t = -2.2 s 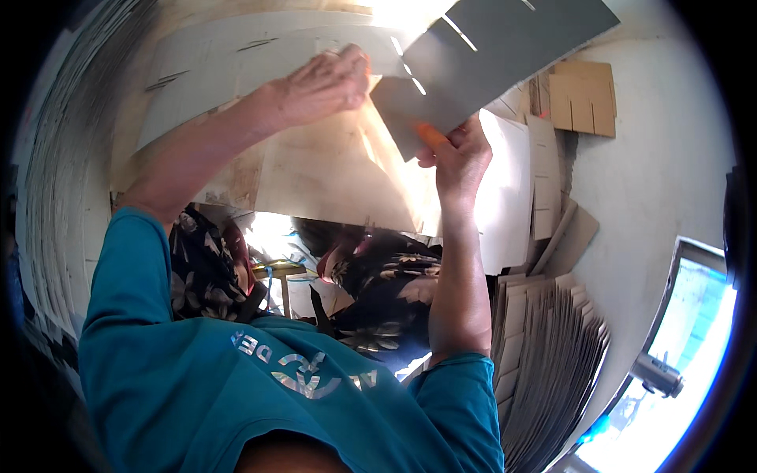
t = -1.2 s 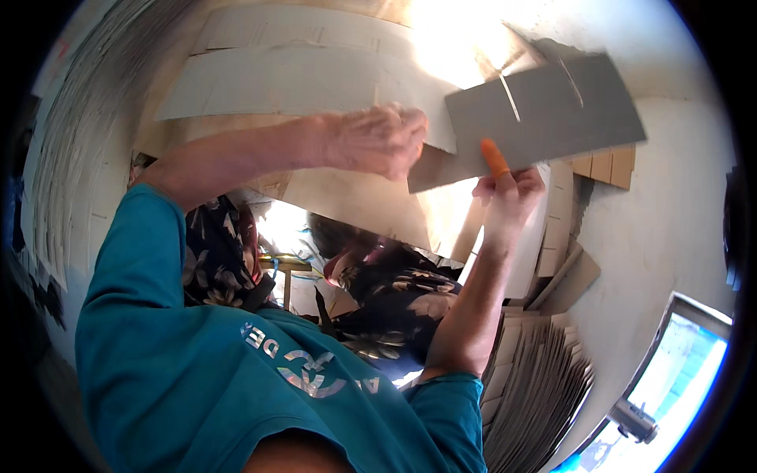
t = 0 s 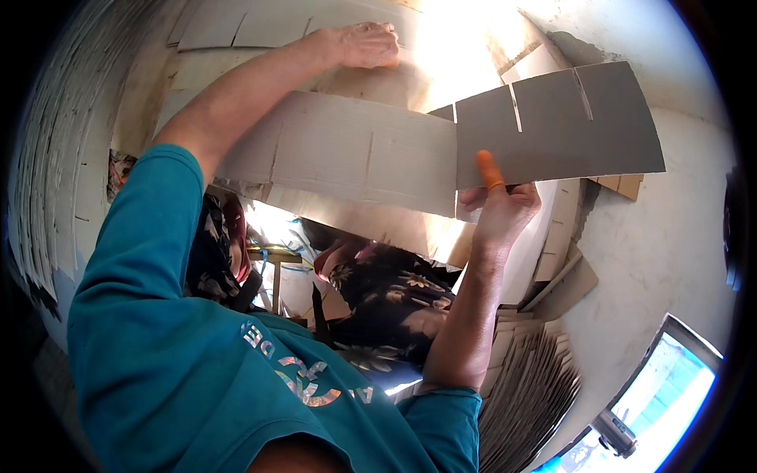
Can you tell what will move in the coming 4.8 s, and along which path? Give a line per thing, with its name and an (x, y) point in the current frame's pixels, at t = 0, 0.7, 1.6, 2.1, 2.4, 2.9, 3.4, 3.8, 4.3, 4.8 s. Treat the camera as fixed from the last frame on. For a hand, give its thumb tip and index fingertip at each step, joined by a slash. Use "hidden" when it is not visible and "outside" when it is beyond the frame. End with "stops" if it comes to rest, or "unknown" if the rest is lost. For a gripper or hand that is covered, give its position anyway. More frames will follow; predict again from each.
short slotted cardboard strip: (542, 128) (543, 114) (542, 147) (538, 158) (538, 157) (539, 158) (536, 155) (520, 129) (520, 118) (548, 112)
long slotted cardboard strip: (337, 148) (326, 144) (328, 215) (375, 204) (377, 201) (374, 202) (372, 204) (337, 204) (328, 213) (287, 245)
long slotted cardboard strip: (307, 24) (338, 4) (258, 168) (341, 135) (344, 129) (336, 133) (343, 137) (295, 152) (284, 172) (232, 250)
long slotted cardboard strip: hidden hidden (301, 14) (301, 14) (301, 14) (308, 14) outside outside outside (179, 102)
left hand: (379, 61)/(378, 49) (408, 49)/(433, 33) (415, 180)/(440, 145) (381, 54)/(381, 32) (381, 57)/(383, 36) (375, 46)/(376, 44) outside outside (449, 15)/outside (442, 114)/(427, 116)
right hand: (488, 153)/(488, 163) (473, 147)/(474, 149) (530, 169)/(535, 167) (526, 180)/(525, 187) (527, 178)/(524, 186) (527, 183)/(530, 179) (522, 179)/(522, 185) (492, 184)/(515, 162) (485, 171)/(505, 146) (496, 157)/(503, 161)

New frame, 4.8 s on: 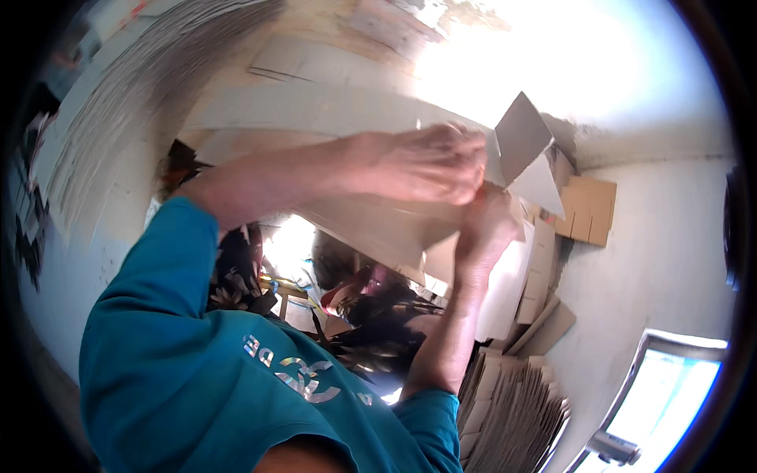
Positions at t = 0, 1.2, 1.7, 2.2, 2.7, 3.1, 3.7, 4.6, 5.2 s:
short slotted cardboard strip: (509, 160) (438, 228) stops
long slotted cardboard strip: (349, 225) (339, 193) (339, 193) (336, 192) (334, 204) (336, 196) (332, 196) (310, 185) (310, 185)
long slotted cardboard strip: (331, 203) (308, 148) stops
long slotted cardboard strip: (343, 112) (365, 144) (359, 155) (320, 152) (320, 152) (320, 152) (320, 152) (329, 119) (335, 114)
short slotted cardboard strip: (503, 284) (503, 284) (503, 284) (504, 286) (516, 269) (555, 251) (418, 216) (396, 192) (400, 177)
left hand: (446, 162)/(438, 161) (306, 114)/(315, 92) (290, 144)/(302, 113) (306, 185)/(321, 156) (324, 203)/(327, 195) (328, 185)/(334, 179) (321, 197)/(322, 188) (328, 102)/(330, 99) (332, 99)/(342, 92)
right hand: (478, 192)/(483, 196) (451, 287)/(488, 283) (470, 292)/(506, 296) (502, 291)/(518, 295) (533, 270)/(569, 243) (557, 255)/(600, 231) (462, 224)/(471, 192) (424, 226)/(446, 186) (425, 224)/(447, 179)

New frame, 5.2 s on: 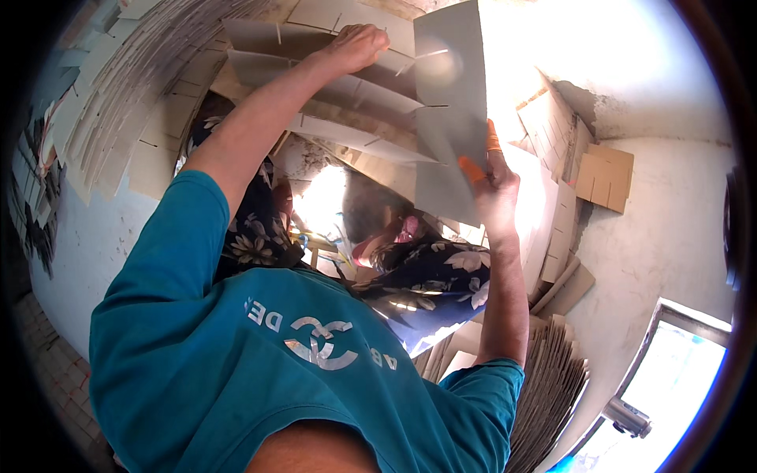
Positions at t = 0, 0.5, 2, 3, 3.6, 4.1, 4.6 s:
short slotted cardboard strip: (484, 163) (484, 163) (484, 163) (484, 163) (498, 189) (499, 174) (469, 144)
long slotted cardboard strip: (345, 134) (345, 134) (370, 144) (369, 143) (366, 144) (356, 137) (360, 136)
long slotted cardboard strip: (351, 95) (351, 95) (351, 95) (351, 95) (387, 108) (371, 97) (357, 82)
long slotted cardboard strip: (381, 61) (385, 60) (378, 53) (378, 53) (400, 73) (378, 57) (347, 41)
short slotted cardboard strip: (452, 112) (440, 111) (443, 124) (432, 137) (429, 122) (435, 112) (430, 94)
short slotted cardboard strip: (535, 213) (535, 213) (535, 213) (535, 213) (529, 220) (541, 225) (541, 167)
left hand: (374, 51)/(383, 46) (376, 48)/(382, 44) (390, 142)/(392, 135) (382, 145)/(384, 132) (473, 193)/(500, 160) (460, 196)/(480, 160) (340, 127)/(346, 107)
right hand: (467, 165)/(488, 123) (457, 145)/(460, 108) (466, 176)/(474, 131) (539, 226)/(557, 226) (507, 255)/(527, 261) (533, 257)/(529, 262) (563, 217)/(571, 197)

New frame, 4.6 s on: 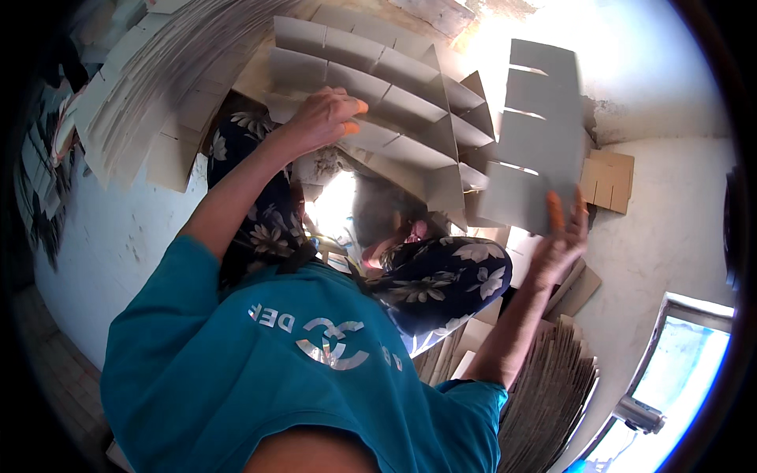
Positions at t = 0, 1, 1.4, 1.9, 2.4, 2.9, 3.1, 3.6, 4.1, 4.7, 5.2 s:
short slotted cardboard strip: (479, 130) (479, 130) (479, 130) (479, 130) (479, 138) (472, 108) (475, 111) (472, 113) (473, 121) (468, 135) (463, 142)
long slotted cardboard strip: (373, 138) (369, 140) (367, 133) (371, 135) (369, 135) (359, 150) (363, 152) (365, 153) stops
long slotted cardboard strip: (381, 97) (381, 97) (381, 97) (381, 97) (382, 90) (360, 111) (362, 114) (369, 112) (378, 110) (380, 117) (378, 118)
long slotted cardboard strip: (381, 59) (381, 59) (381, 59) (381, 59) (379, 51) (369, 62) (379, 67) (387, 70) (389, 74) (387, 86) (382, 91)
short slotted cardboard strip: (440, 130) (440, 130) (440, 130) (440, 130) (442, 115) (425, 119) (424, 119) (425, 119) (427, 122) (423, 129) (421, 132)
short slotted cardboard strip: (535, 136) (403, 83) (394, 91) (395, 93) (390, 100) (371, 92) (366, 92) (365, 97) (369, 99) (364, 105) (359, 109)
long slotted cardboard strip: (378, 30) (378, 30) (378, 30) (378, 30) (378, 30) (378, 30) (378, 30) (394, 41) (403, 52) (424, 57) (424, 57)
left hand: (355, 126)/(361, 108) (363, 125)/(364, 118) (366, 120)/(367, 118) (362, 119)/(360, 120) (360, 84)/(360, 67) (339, 27)/(361, 3) (332, 39)/(367, 12) (329, 41)/(342, 15) (335, 48)/(346, 29) (342, 59)/(354, 49) (345, 58)/(359, 51)
right hand: (565, 203)/(571, 185) (440, 143)/(464, 111) (424, 144)/(431, 107) (422, 145)/(431, 102) (400, 166)/(422, 127) (404, 191)/(405, 153) (401, 202)/(401, 158) (400, 200)/(401, 159) (403, 194)/(402, 152) (400, 188)/(401, 154) (401, 183)/(401, 154)

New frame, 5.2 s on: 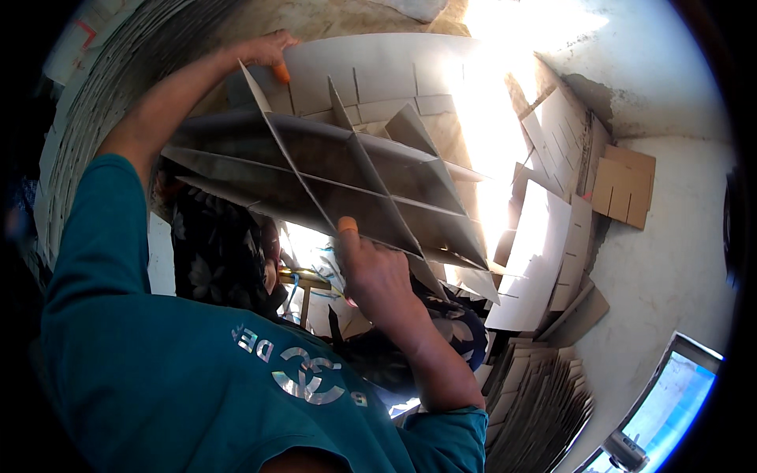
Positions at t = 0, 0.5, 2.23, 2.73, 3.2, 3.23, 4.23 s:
short slotted cardboard strip: (438, 186) (426, 189) (426, 189) (426, 189) (426, 189) (426, 189) (457, 167)
long slotted cardboard strip: (313, 221) (294, 216) (294, 216) (294, 216) (294, 216) (294, 216) (291, 198)
long slotted cardboard strip: (313, 180) (298, 171) (298, 171) (298, 171) (298, 171) (298, 171) (256, 163)
long slotted cardboard strip: (319, 132) (284, 146) (284, 146) (284, 146) (284, 146) (284, 146) (276, 94)
short slotted cardboard strip: (376, 183) (360, 176) (360, 176) (360, 176) (360, 176) (360, 176) (396, 149)
short slotted cardboard strip: (292, 166) (284, 163) (284, 163) (284, 163) (284, 163) (284, 163) (316, 127)
long slotted cardboard strip: (378, 66) (376, 14) hidden hidden hidden hidden hidden
long slotted cardboard strip: (378, 111) (378, 111) (373, 95) (348, 108) (333, 105) (333, 105) (340, 59)
left hand: (282, 81)/(303, 64) (265, 45)/(281, 24) unknown
right hand: (352, 259)/(349, 224) (354, 253)/(368, 208) (483, 76)/(499, 88) (461, 74)/(485, 89) (430, 67)/(454, 77) (430, 68)/(454, 78) (363, 235)/(339, 189)

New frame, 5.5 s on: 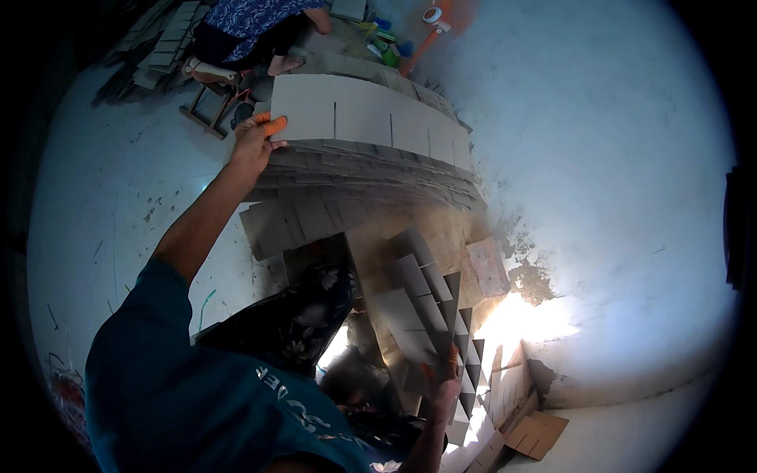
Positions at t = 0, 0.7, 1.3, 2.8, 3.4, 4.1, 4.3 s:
short slotted cardboard strip: (475, 372) (477, 368) (475, 368) (472, 380) (476, 403) stops
long slotted cardboard strip: (408, 331) (414, 339) (410, 339) (410, 334) (431, 361) stops
long slotted cardboard strip: (423, 302) (429, 303) (423, 306) (425, 306) (437, 339) stops
long slotted cardboard strip: (435, 281) (437, 281) (434, 283) (439, 285) (461, 331) stops
short slotted cardboard strip: (464, 355) (467, 353) (464, 353) (461, 360) (466, 381) stops
short slotted cardboard strip: (450, 331) (452, 335) (447, 333) (446, 337) (453, 354) stops
long slotted cardboard strip: (373, 118) (362, 76) (321, 53) hidden hidden hidden hidden
left hand: (279, 119)/(278, 114) (276, 101)/(281, 94) (259, 73)/(256, 71) (309, 58)/(314, 59) (415, 315)/(436, 304) (435, 342)/(460, 325) (425, 336)/(448, 322)
right hand: (427, 365)/(455, 346) (462, 381)/(461, 376) (447, 381)/(444, 380) (440, 420)/(449, 408) outside (430, 466)/outside (428, 472)/outside

